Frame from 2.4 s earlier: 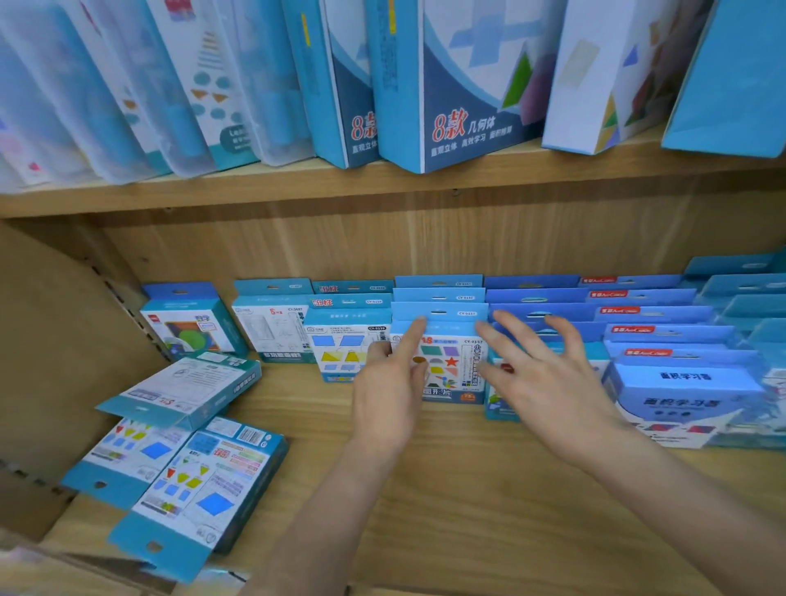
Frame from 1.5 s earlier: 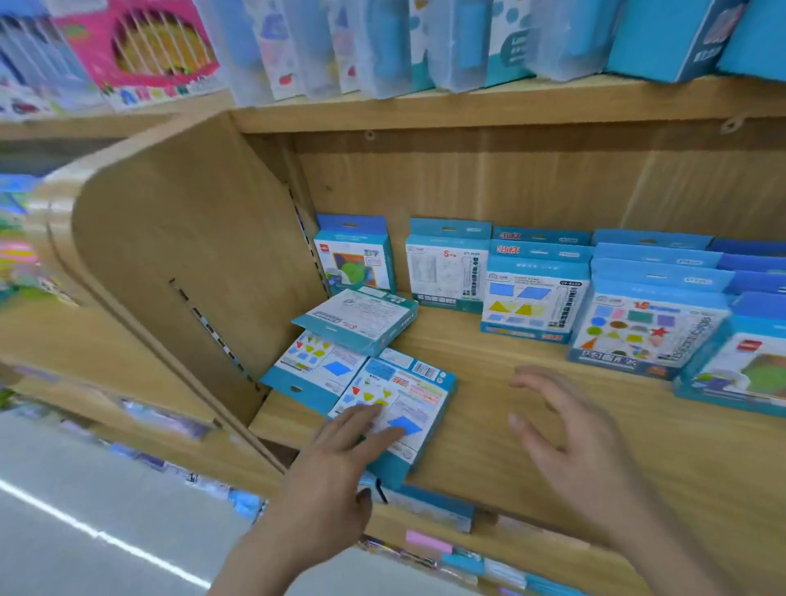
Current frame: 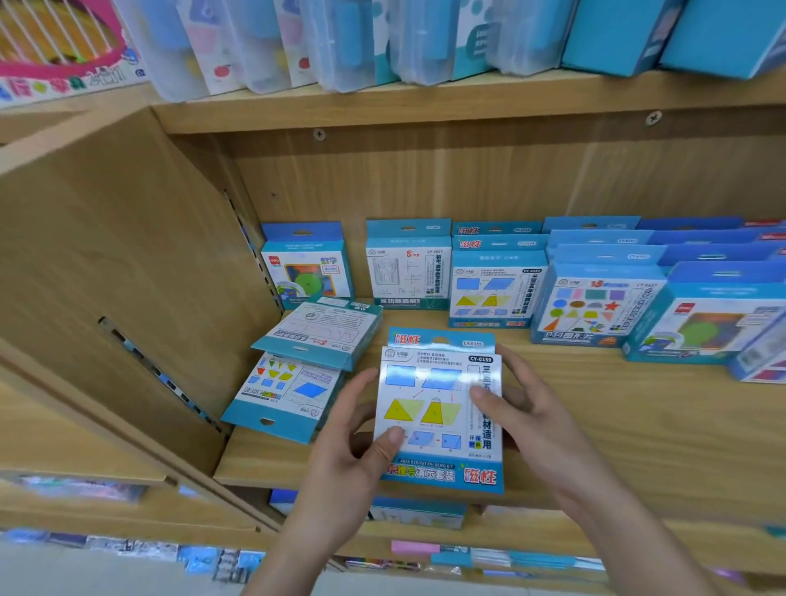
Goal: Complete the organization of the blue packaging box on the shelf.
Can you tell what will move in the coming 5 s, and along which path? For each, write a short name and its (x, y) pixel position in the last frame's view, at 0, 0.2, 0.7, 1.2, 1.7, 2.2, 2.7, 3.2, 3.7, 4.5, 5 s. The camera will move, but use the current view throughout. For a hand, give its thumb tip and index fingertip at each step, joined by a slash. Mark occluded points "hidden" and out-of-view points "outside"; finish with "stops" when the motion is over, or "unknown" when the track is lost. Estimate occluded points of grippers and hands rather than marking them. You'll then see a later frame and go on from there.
teal box with blue and yellow shapes: (438, 412) (451, 403) (461, 389) (486, 314) (485, 303) (487, 302) (510, 299) (500, 298) stops
teal and white graph stencil box: (322, 329) (322, 329) (322, 329) (322, 329) (322, 329) (322, 329) (322, 329) (322, 329) (322, 329) (338, 325) (377, 367)
left hand: (403, 432)/(384, 373) (413, 424)/(389, 360) (451, 416)/(437, 376) (467, 326)/(464, 292) (468, 316)/(447, 276) (471, 307)/(454, 286) (513, 309)/(526, 265) (516, 315)/(520, 266) (380, 365)/(407, 337) (281, 351)/(317, 313) (313, 328)/(314, 293)
right hand: (471, 387)/(481, 338) (500, 381)/(503, 338) (516, 419)/(514, 359) (599, 368)/(604, 304) (622, 283)/(606, 218) (616, 276)/(593, 243) (602, 314)/(593, 280) (612, 344)/(592, 289) (501, 347)/(487, 310) (369, 388)/(374, 311) (402, 335)/(401, 304)

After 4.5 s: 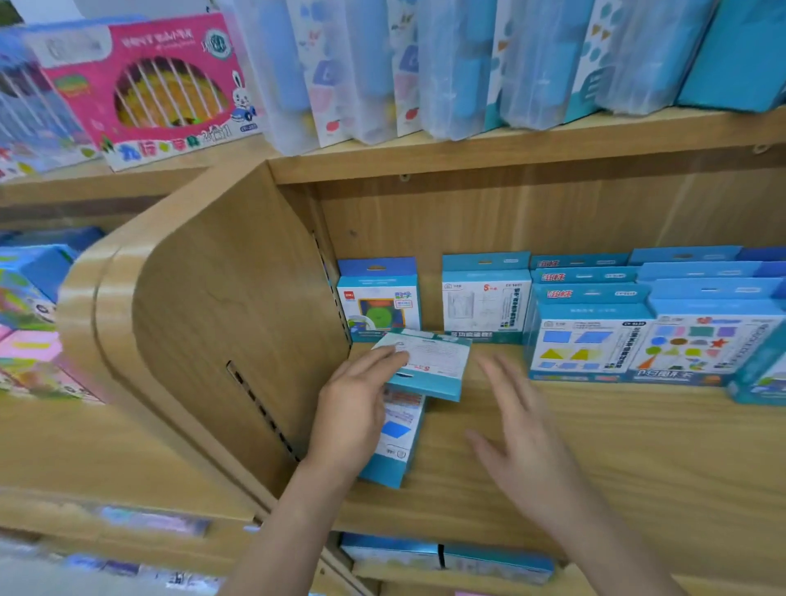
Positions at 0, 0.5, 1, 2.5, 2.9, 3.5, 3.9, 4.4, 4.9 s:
teal and white graph stencil box: (420, 361) (489, 412) (525, 438) (488, 314) stops
blue Deli box with green circle: (379, 299) (379, 299) (379, 299) (379, 299) (379, 299) (379, 299) (386, 314) (401, 336) (474, 386)
left hand: (367, 388)/(403, 350) (431, 372)/(419, 334) (473, 396)/(450, 338) (471, 328)/(466, 284) (474, 320)/(465, 277) (375, 339)/(390, 294) (382, 324)/(387, 288) (386, 352)/(404, 313) (422, 350)/(440, 356)
right hand: (464, 430)/(471, 350) (525, 380)/(514, 346) (566, 398)/(551, 365) (608, 408)/(598, 357) (590, 372)/(572, 298) (579, 365)/(583, 308) (536, 378)/(532, 329) (447, 375)/(458, 296) (513, 380)/(504, 357)

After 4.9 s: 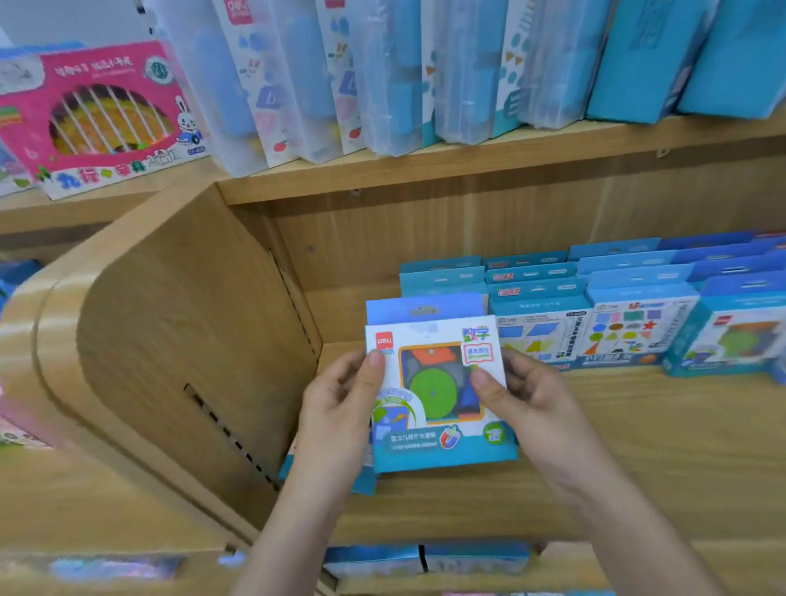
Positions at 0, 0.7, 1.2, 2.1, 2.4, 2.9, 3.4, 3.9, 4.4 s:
blue Deli box with green circle: (437, 386) (674, 428) (752, 373) (746, 344) (726, 344) (727, 346) (742, 346) stops
teal box with blue and yellow shapes: (332, 467) (332, 467) (332, 467) (332, 467) (332, 467) (332, 467) (332, 467) (332, 467) (383, 478)
left hand: (382, 355)/(400, 360) (648, 452)/(626, 397) (761, 418)/(762, 379) (745, 360)/(771, 283) (757, 352)/(761, 295) (734, 362)/outside (575, 442)/(590, 412) (330, 535)/(350, 464) (352, 472)/(365, 449)
right hand: (469, 376)/(460, 355) (774, 446)/(716, 380) outside outside outside outside (686, 395)/(670, 365) (486, 489)/(457, 480) (433, 528)/(421, 417)

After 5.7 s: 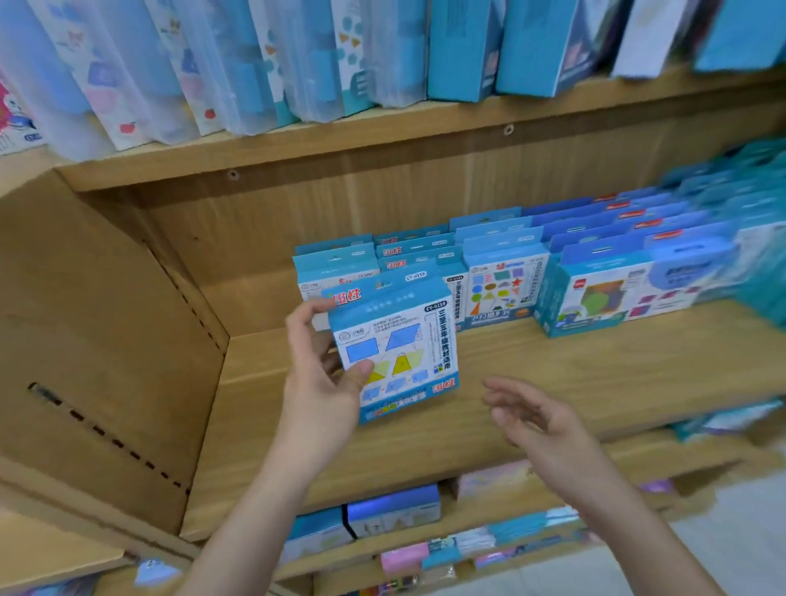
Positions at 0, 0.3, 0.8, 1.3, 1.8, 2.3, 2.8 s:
teal box with blue and yellow shapes: (394, 345) (427, 313) (425, 314) (431, 305) (433, 305) (434, 307) (437, 311)
left hand: (367, 364)/(343, 310) (405, 325)/(383, 258) (408, 329)/(394, 291) (411, 325)/(378, 276) (411, 325)/(378, 266) (416, 343)/(437, 288) (403, 343)/(430, 294)
right hand: (489, 413)/(480, 385) (533, 389)/(528, 358) (495, 315)/(484, 274) (468, 319)/(469, 268) (468, 311)/(469, 252) (516, 302)/(507, 250) (523, 335)/(518, 276)

